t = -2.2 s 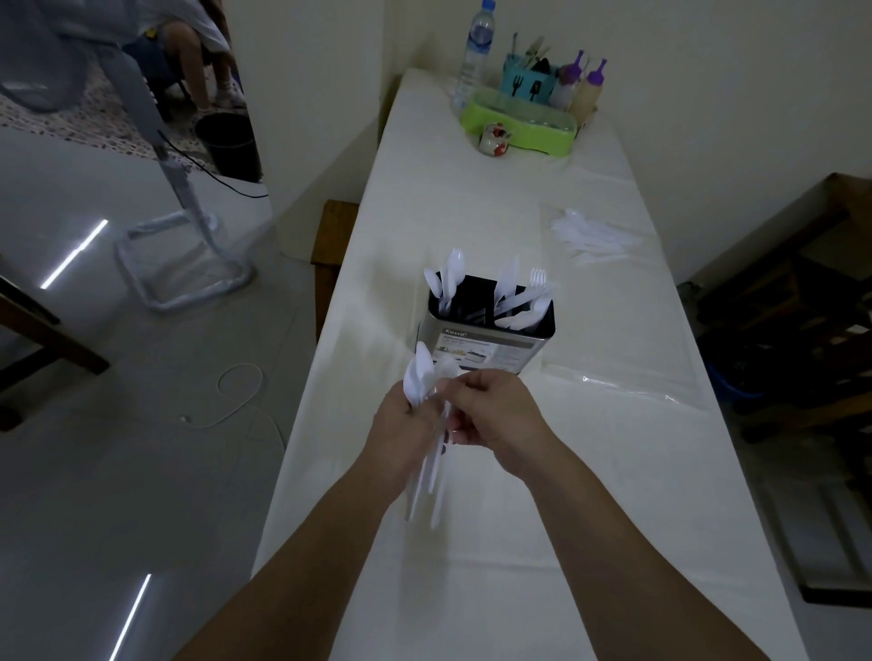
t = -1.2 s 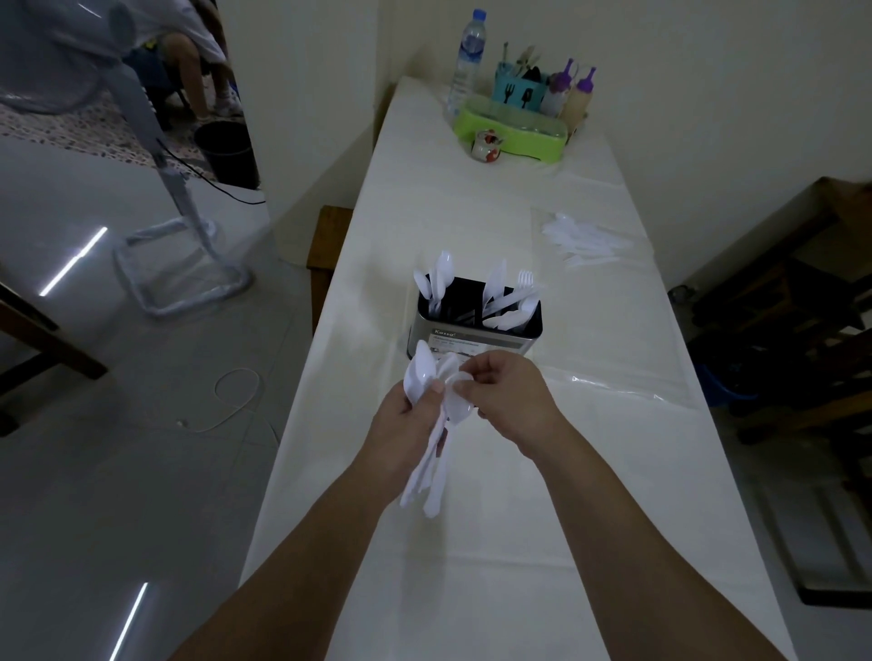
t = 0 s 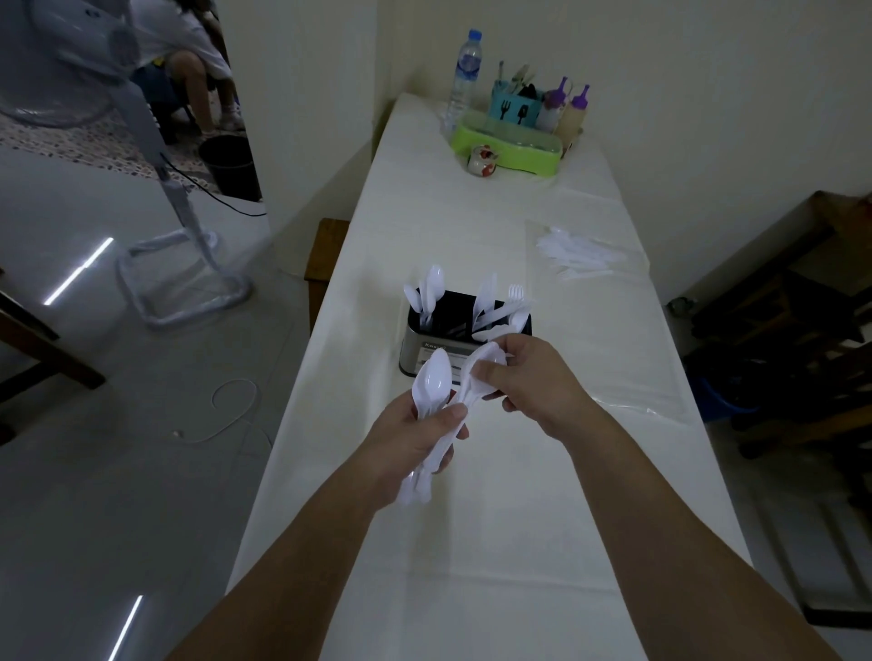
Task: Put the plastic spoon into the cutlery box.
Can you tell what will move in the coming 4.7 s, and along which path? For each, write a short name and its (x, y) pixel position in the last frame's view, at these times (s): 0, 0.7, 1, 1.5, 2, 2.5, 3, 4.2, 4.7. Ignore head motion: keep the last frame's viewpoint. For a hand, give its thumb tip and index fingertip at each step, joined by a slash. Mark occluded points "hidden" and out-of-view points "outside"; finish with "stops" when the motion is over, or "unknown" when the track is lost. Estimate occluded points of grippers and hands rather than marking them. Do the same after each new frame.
small stack of white plastic spoons: (463, 399) (463, 376) (473, 338) (497, 267) (458, 302) (457, 311) (457, 313) hidden (457, 306)
small stack of white plastic spoons: (426, 416) (432, 397) (419, 381) (390, 385) (379, 389) (378, 388) (378, 393) (408, 385) (436, 389)
left hand: (461, 407)/(460, 415) (468, 386)/(466, 400) (436, 350)/(454, 380) (399, 345)/(418, 363) (385, 349)/(404, 365) (390, 350)/(404, 366) (397, 361)/(405, 374) (434, 364)/(434, 386) (440, 361)/(458, 382)
right hand: (477, 365)/(480, 360) (471, 348)/(467, 345) (488, 304)/(485, 299) (512, 238)/(507, 234) (462, 275)/(465, 276) (454, 295)/(468, 282) (464, 279)/(466, 270) (414, 337)/(417, 333) (470, 340)/(446, 332)

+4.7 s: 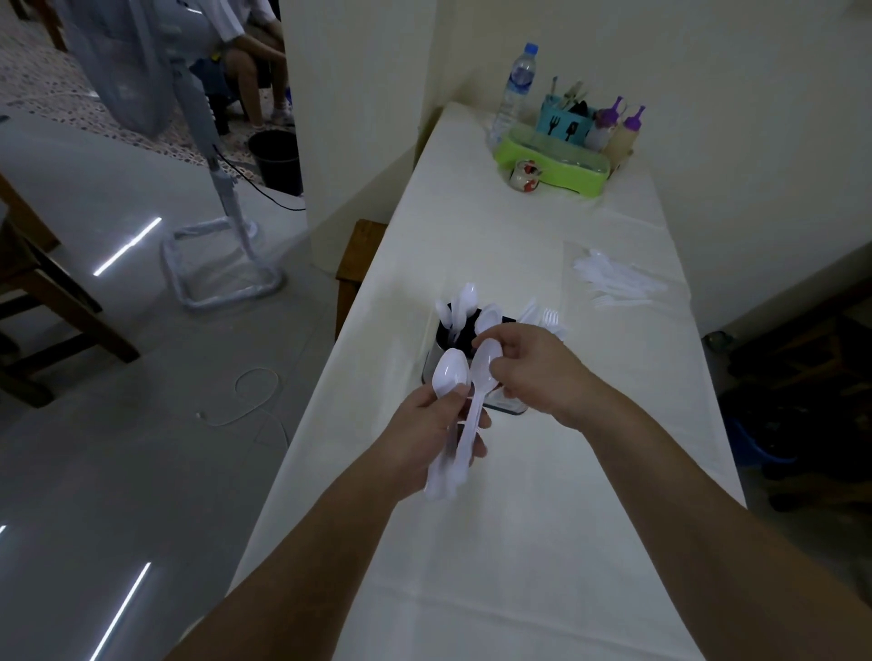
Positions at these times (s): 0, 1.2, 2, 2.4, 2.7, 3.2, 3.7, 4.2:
small stack of white plastic spoons: (459, 413) (473, 438) (504, 309) (520, 305) (500, 329) (491, 327) stops
left hand: (466, 385)/(482, 408) (477, 379)/(505, 432) (471, 344)/(473, 332) (470, 388)/(471, 343) (472, 394)/(470, 342) (470, 399)/(471, 342) (480, 385)/(479, 340) (650, 426)/(651, 376)
right hand: (499, 366)/(475, 354) (485, 397)/(481, 391) (549, 273)/(531, 279) (555, 273)/(539, 278) (525, 310)/(514, 319) (506, 328)/(508, 316) (527, 313)/(535, 286) (724, 433)/(750, 394)

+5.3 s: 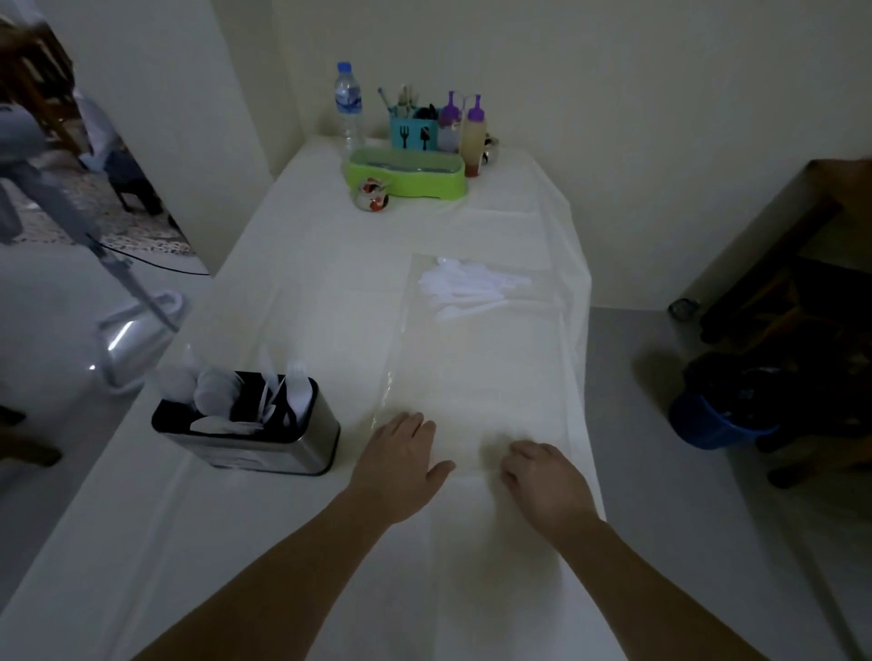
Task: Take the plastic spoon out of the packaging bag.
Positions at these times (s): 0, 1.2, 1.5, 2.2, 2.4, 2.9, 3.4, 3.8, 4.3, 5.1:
clear plastic packaging bag: (474, 365) (438, 486) (384, 570) (314, 658) (305, 656) (304, 639) (329, 624) (317, 634) outside outside
bunch of white plastic cutlery: (470, 286) (496, 438) (499, 525) (471, 593) (463, 593) (463, 600) (474, 587) (448, 585) (337, 593) (261, 637)
left hand: (447, 456)/(427, 420) (308, 554)/(323, 566) (213, 581)/(222, 588) (153, 609)/(137, 546) (150, 614)/(137, 538) outside/(222, 632) outside/(331, 625) outside/(334, 635) outside/(270, 603) outside/(223, 624)
right hand: (506, 473)/(504, 468) (443, 558)/(428, 495) (409, 652)/(409, 593) outside/(352, 659) outside/(343, 660) outside/(376, 629) (531, 626)/(540, 610) (513, 604)/(504, 644) (429, 603)/(422, 657) outside

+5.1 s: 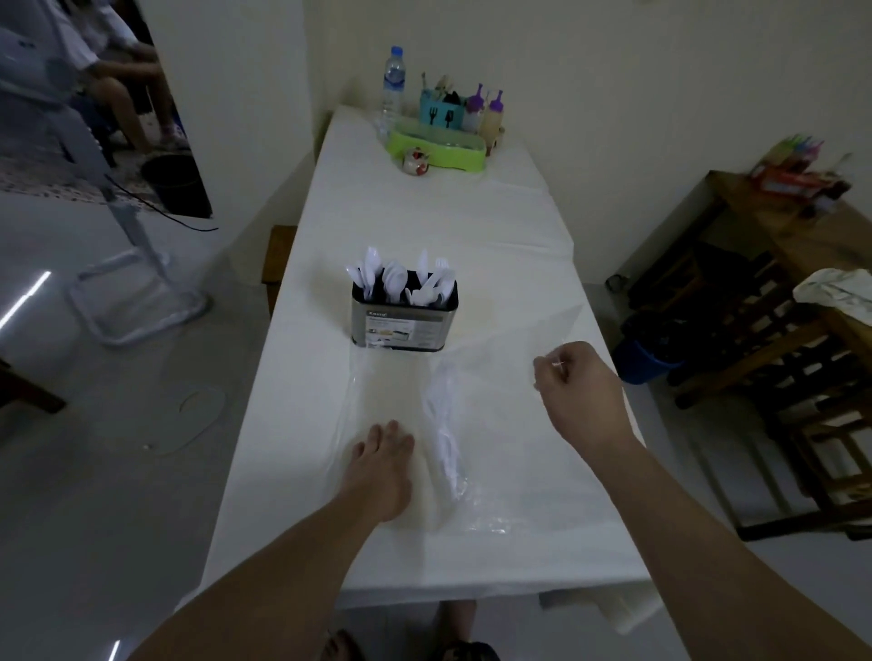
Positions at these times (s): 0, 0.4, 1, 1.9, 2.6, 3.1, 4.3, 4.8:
clear plastic packaging bag: (477, 429) (468, 420) (454, 398) (480, 397) (488, 393) (495, 427) (478, 435) (471, 435)
bunch of white plastic cutlery: (443, 429) (418, 420) (377, 416) (397, 417) (403, 426) (402, 416) stops
left hand: (401, 473)/(405, 432) (377, 470)/(383, 427) (354, 469)/(363, 430) (363, 477)/(374, 453) (367, 483)/(375, 450) (368, 486)/(375, 455) (348, 446)/(352, 430) (374, 432)/(376, 450)
right hand: (540, 360)/(544, 368) (526, 323)/(520, 348) (496, 279)/(491, 308) (527, 300)/(523, 297) (544, 319)/(538, 301) (581, 355)/(599, 309) (376, 448)/(377, 452) (381, 452)/(381, 465)

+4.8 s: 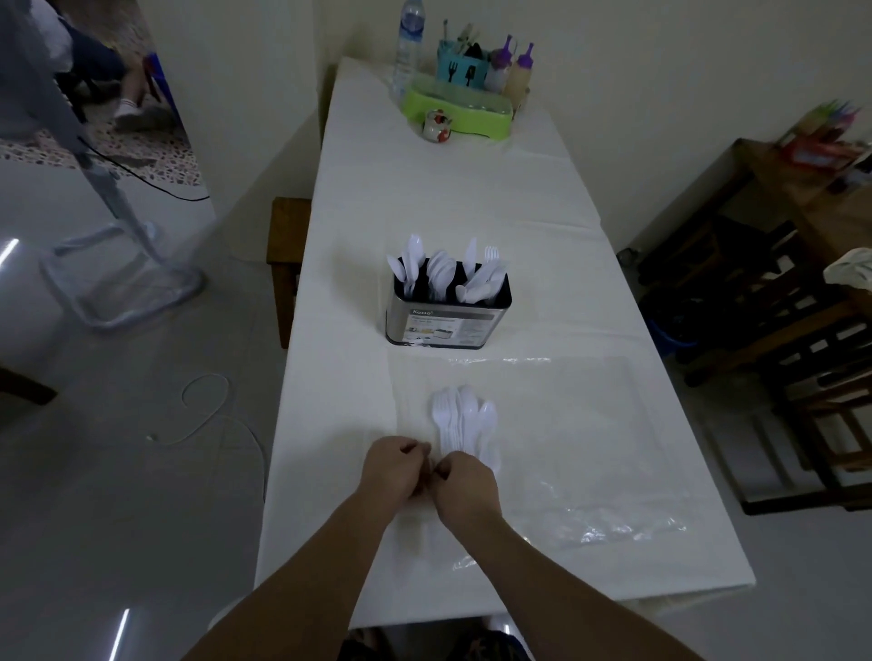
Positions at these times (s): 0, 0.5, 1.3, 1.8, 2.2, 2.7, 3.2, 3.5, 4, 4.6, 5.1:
clear plastic packaging bag: (534, 450) (531, 446) (541, 439) (544, 437) (554, 427) (559, 429) (562, 438) (562, 442) (556, 447) stops
bunch of white plastic cutlery: (465, 431) (465, 431) (465, 431) (465, 431) (481, 428) (480, 432) (467, 429) (462, 452) (392, 465) (384, 451) (387, 454)
left hand: (423, 446)/(427, 466) (420, 450)/(426, 468) (426, 486)/(417, 489) (461, 452)/(437, 440) (482, 445)/(451, 445) (495, 456)/(435, 433) (457, 435)/(430, 419) (470, 448)/(474, 452) (395, 470)/(377, 456) (395, 471)/(340, 440) (415, 470)/(342, 450)
right hand: (433, 469)/(435, 484) (453, 461)/(458, 474) (528, 454)/(521, 460) (531, 460)/(528, 467) (536, 463)/(531, 469) (558, 463)/(553, 471) (545, 462)/(542, 470) (518, 462)/(518, 470) (509, 462)/(509, 474) (500, 474)/(504, 480) (498, 492)/(500, 516)

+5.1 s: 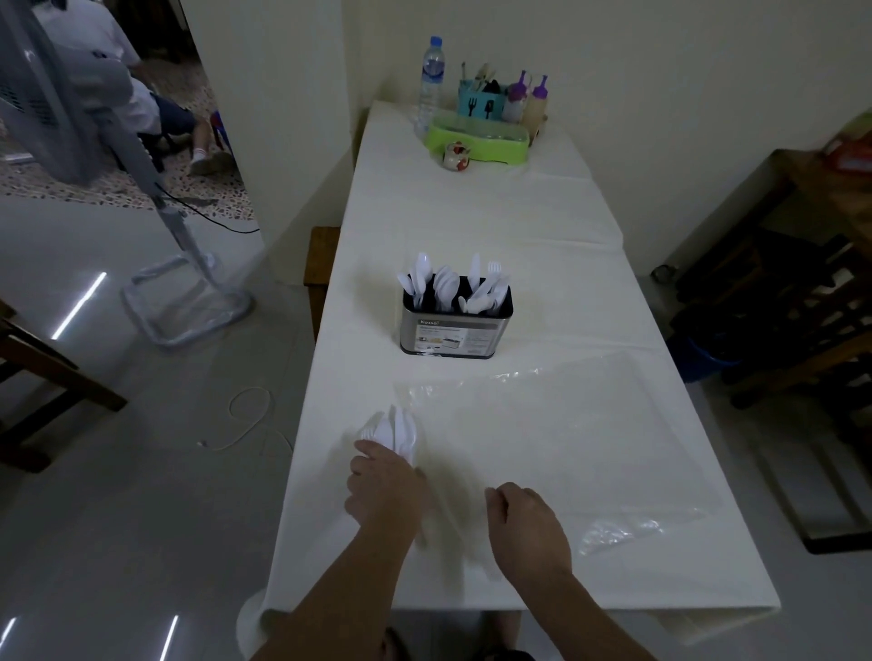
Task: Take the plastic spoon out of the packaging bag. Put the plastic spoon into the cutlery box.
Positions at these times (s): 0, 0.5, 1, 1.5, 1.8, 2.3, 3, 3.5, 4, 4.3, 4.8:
clear plastic packaging bag: (552, 452) (550, 451) (558, 453) (578, 433) (568, 403) (571, 371) (569, 320) stops
bunch of white plastic cutlery: (392, 450) (399, 445) (394, 441) (394, 441) (394, 441) (394, 441) (394, 441) (394, 441) (394, 441) (394, 441) (389, 473)
left hand: (419, 466)/(353, 445) (408, 449)/(363, 437) (493, 388)/(483, 379) (505, 375)/(501, 370) (511, 363)/(509, 363) (523, 351)/(518, 356) (550, 363)/(532, 338) (554, 366)/(535, 334) (438, 419)/(423, 401) (344, 484)/(326, 484) (360, 486)/(348, 502)
right hand: (492, 487)/(494, 511) (562, 527)/(570, 545) (595, 517)/(593, 548) (637, 483)/(630, 497) (667, 423)/(657, 426) (679, 375)/(666, 370) (595, 357)/(611, 337) (583, 350)/(600, 328) (505, 412)/(503, 400) (446, 479)/(449, 471) (413, 495)/(428, 500)

